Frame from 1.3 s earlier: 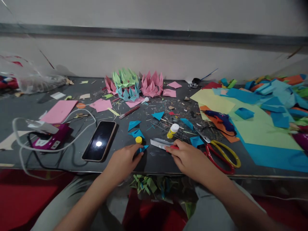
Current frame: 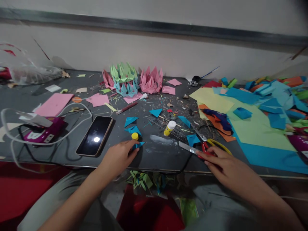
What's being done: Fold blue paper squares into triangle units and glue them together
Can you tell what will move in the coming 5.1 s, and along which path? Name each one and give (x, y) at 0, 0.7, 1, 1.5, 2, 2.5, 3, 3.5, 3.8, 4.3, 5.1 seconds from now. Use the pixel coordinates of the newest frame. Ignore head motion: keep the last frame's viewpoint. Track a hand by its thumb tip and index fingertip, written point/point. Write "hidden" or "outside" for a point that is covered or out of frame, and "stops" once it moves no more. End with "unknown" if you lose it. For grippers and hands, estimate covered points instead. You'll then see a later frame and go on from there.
red utility knife: (196, 151) (187, 150) (177, 145) (165, 145) (167, 144) (168, 146) (179, 153) (166, 142) (168, 144) (173, 150) (189, 151)
right hand: (206, 161)/(195, 154) (197, 158)/(186, 152) (187, 151)/(177, 148) (172, 149)/(163, 142) (168, 151)/(166, 143) (173, 152)/(166, 145) (184, 159)/(177, 152) (169, 146)/(163, 139) (171, 149)/(164, 143) (176, 155)/(168, 149) (196, 157)/(187, 151)

